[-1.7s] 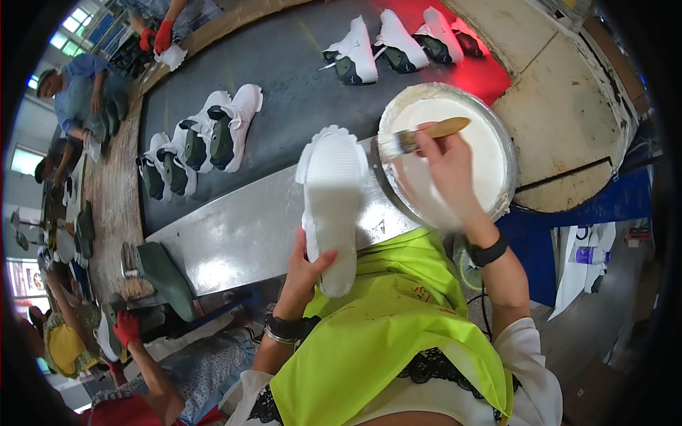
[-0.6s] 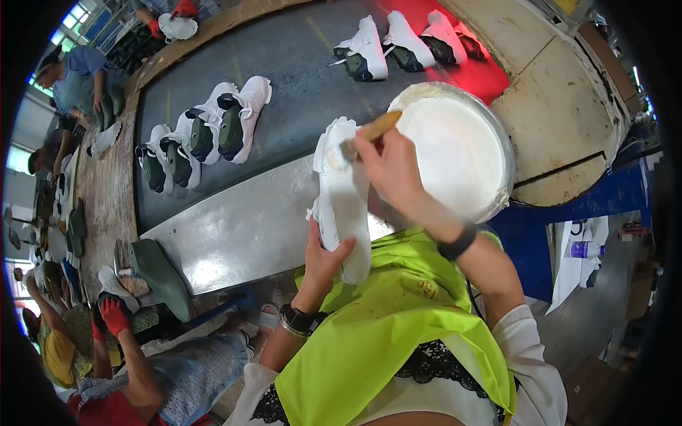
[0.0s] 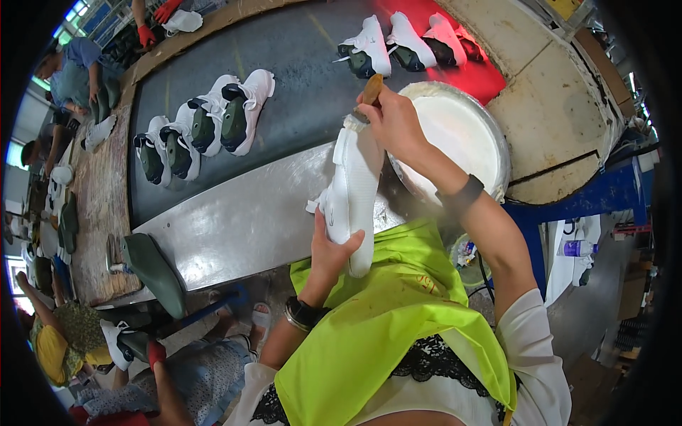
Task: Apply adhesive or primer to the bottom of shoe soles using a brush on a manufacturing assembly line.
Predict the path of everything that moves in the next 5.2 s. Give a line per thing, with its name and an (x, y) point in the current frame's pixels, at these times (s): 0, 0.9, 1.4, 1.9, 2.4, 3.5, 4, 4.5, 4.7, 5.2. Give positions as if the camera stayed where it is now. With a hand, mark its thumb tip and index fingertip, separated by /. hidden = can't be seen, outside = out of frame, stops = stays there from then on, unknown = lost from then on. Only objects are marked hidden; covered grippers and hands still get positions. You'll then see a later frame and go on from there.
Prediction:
wooden-handled brush: (367, 100) (355, 149) (368, 137) (348, 153) (375, 133) (447, 136) (454, 143) (422, 130) (424, 130) (360, 126)
white shoe on green last: (353, 195) (328, 198) (303, 199) (285, 206) (284, 185) (324, 48) stops
white shoe on green last: (245, 111) (245, 111) (245, 111) (245, 111) (245, 111) (252, 107) (249, 157) (249, 195) (252, 194) (295, 208)
left hand: (362, 231)/(329, 200) (333, 242)/(313, 209) (307, 244)/(305, 223) (287, 250)/(297, 237) (271, 229)/(287, 218) (260, 108)/(230, 108) (244, 152)/(223, 158) (245, 226)/(223, 194) (250, 223)/(227, 194) (290, 249)/(305, 244)
right hand: (362, 109)/(366, 104) (348, 158)/(350, 151) (362, 143)/(363, 135) (346, 156)/(344, 149) (369, 135)/(368, 128) (447, 136)/(446, 130) (460, 142)/(458, 134) (420, 132)/(424, 130) (422, 131)/(426, 127) (356, 126)/(355, 121)

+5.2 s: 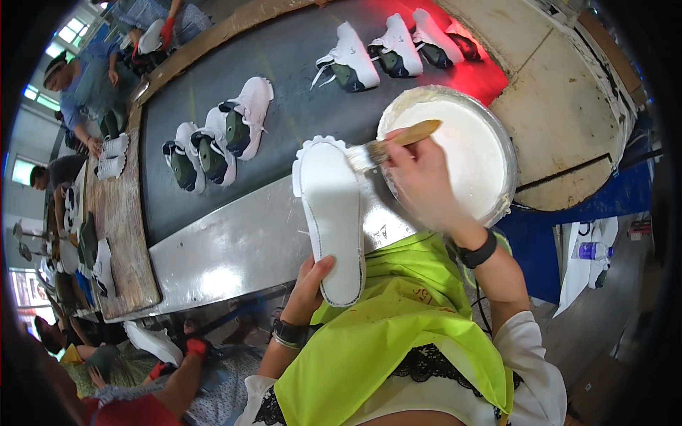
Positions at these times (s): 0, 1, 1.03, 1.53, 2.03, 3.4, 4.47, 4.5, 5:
wooden-handled brush: (394, 144) (366, 196) (368, 187) (353, 165) (364, 221) (428, 175) (392, 159) (396, 166) (446, 183)
white shoe on green last: (331, 218) (341, 232) (343, 232) (342, 236) (333, 237) (300, 80) (289, 68) stops
white shoe on green last: (246, 118) (246, 118) (246, 118) (246, 118) (246, 118) (246, 118) (228, 128) (233, 129) (245, 237)
left hand: (329, 258)/(340, 252) (348, 268)/(341, 250) (350, 268)/(342, 250) (357, 270)/(339, 246) (341, 274)/(331, 253) (304, 91)/(304, 95) (234, 112)/(216, 119) (231, 116)/(212, 124) (252, 260)/(216, 237)
right hand: (391, 145)/(389, 138) (361, 194)/(363, 188) (359, 198)/(362, 192) (347, 175)/(351, 167) (358, 229)/(359, 220) (425, 178)/(427, 171) (381, 175)/(390, 162) (378, 179)/(389, 164) (441, 183)/(440, 173)

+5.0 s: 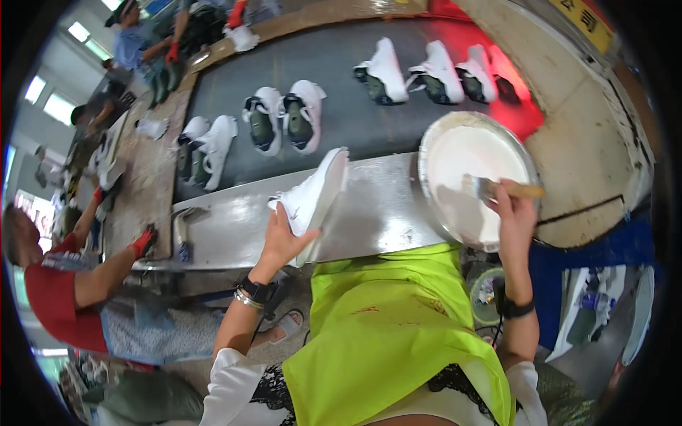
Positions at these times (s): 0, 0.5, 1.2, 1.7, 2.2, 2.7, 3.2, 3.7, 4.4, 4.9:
wooden-handled brush: (501, 190) (472, 169) (423, 133) (421, 144) (393, 151) (411, 143) (405, 157) (377, 166) (399, 200) (379, 180)
white shoe on green last: (313, 204) (313, 197) (372, 216) (365, 214) (368, 217) (365, 217) (345, 217) (338, 218) (323, 219) (310, 218)
left hand: (309, 229)/(277, 201) (308, 225)/(281, 192) (364, 257)/(344, 221) (362, 253)/(344, 220) (372, 253)/(341, 219) (365, 255)/(338, 221) (341, 255)/(329, 222) (335, 255)/(325, 225) (323, 257)/(319, 228) (304, 253)/(314, 235)
right hand: (498, 187)/(497, 181) (470, 168)/(473, 166) (414, 136)/(415, 134) (416, 152)/(419, 148) (383, 158)/(390, 154) (407, 146)/(410, 144) (402, 164)/(404, 162) (373, 175)/(371, 165) (391, 200)/(394, 195) (376, 182)/(379, 175)

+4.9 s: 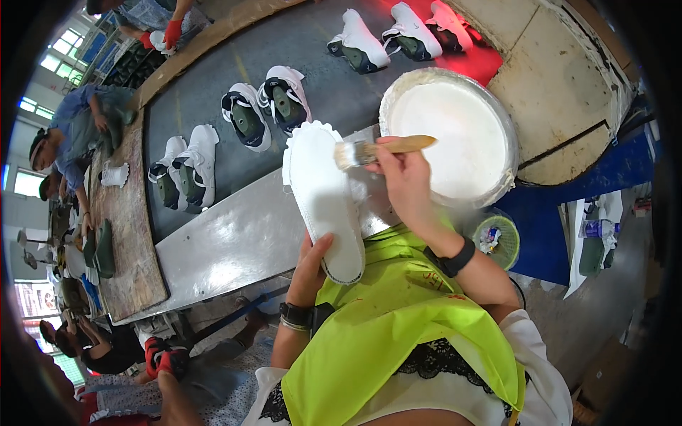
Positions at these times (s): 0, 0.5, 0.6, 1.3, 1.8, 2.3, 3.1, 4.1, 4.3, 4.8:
wooden-handled brush: (385, 149) (408, 132) (431, 127) (470, 125) (453, 126) (455, 116) (480, 137) (438, 115) (360, 137) (389, 146)
white shoe on green last: (324, 201) (306, 166) (315, 110) (330, 47) stops
white shoe on green last: (287, 99) (287, 99) (287, 99) (287, 99) (262, 98) (250, 89) (268, 164) (318, 206) (338, 212) (335, 213)
left hand: (328, 236)/(331, 217) (306, 193)/(316, 182) (317, 135)/(321, 125) (335, 81)/(298, 58) (261, 113)/(211, 105) (269, 115)/(235, 84) (260, 178)/(233, 163) (319, 252)/(306, 219) (336, 258)/(311, 215) (333, 262)/(309, 215)
right hand: (383, 151)/(382, 144) (406, 133)/(406, 127) (425, 129)/(425, 124) (471, 123)/(467, 119) (455, 122)/(452, 117) (456, 115)/(453, 111) (482, 134)/(477, 129) (429, 121)/(431, 117) (361, 132)/(361, 128) (380, 145)/(386, 142)

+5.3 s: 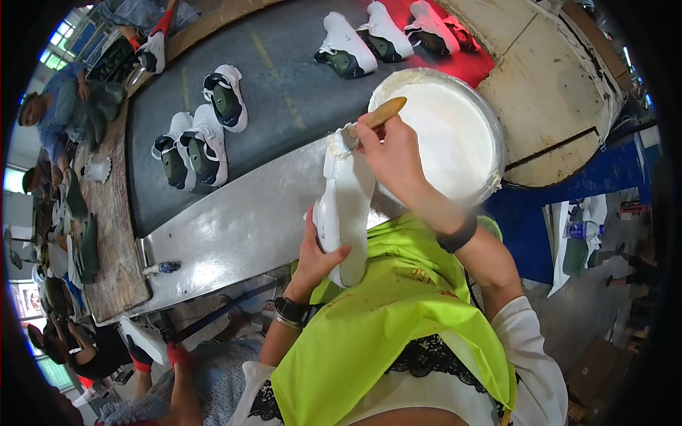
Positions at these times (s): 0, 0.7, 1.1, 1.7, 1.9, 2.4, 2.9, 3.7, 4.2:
wooden-handled brush: (368, 124) (382, 182) (380, 160) (407, 114) (397, 152) (397, 117) (400, 154) (327, 142) (432, 103)
white shoe on green last: (347, 206) (325, 205) (322, 203) (330, 185) (334, 186) (337, 197) (316, 200) (307, 209) (283, 105)
left hand: (348, 248)/(316, 206) (329, 253)/(310, 211) (323, 247)/(310, 209) (326, 232)/(322, 202) (333, 236)/(323, 196) (335, 245)/(318, 199) (312, 250)/(310, 212) (318, 249)/(277, 202) (289, 120)/(276, 110)
right hand: (357, 134)/(361, 132) (382, 177)/(384, 172) (374, 161)/(376, 154) (404, 117)/(404, 110) (386, 154)/(384, 145) (389, 119)/(392, 113) (389, 152)/(388, 148) (328, 146)/(330, 135) (428, 106)/(429, 97)

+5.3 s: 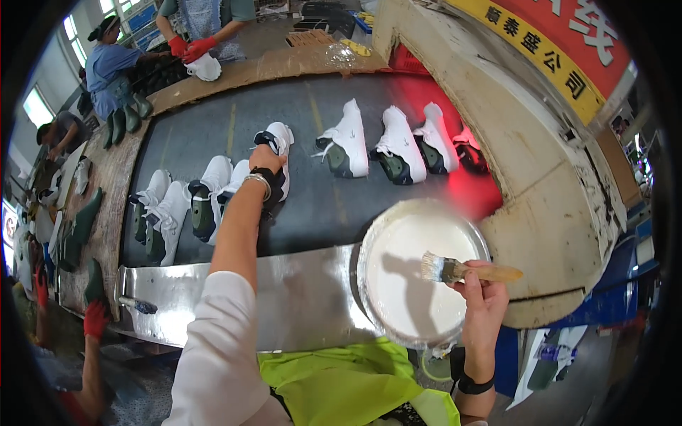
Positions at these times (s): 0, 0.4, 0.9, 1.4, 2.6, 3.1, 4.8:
wooden-handled brush: (470, 272) (456, 300) (420, 260) (439, 265) (343, 272) (349, 307) (439, 254)
white shoe on green last: (274, 160) (273, 255) (266, 274) (300, 300) (315, 311) (299, 307) (307, 135)
left hand: (289, 159)/(268, 151) (264, 260)/(241, 239) (250, 306)/(231, 253) (288, 337)/(284, 305) (309, 347)/(287, 307) (291, 346)/(282, 308) (330, 145)/(289, 142)
right hand: (472, 273)/(470, 265) (460, 299)/(457, 289) (416, 261)/(421, 260) (433, 266)/(436, 259) (338, 272)/(346, 270) (342, 304)/(346, 295) (436, 257)/(438, 248)

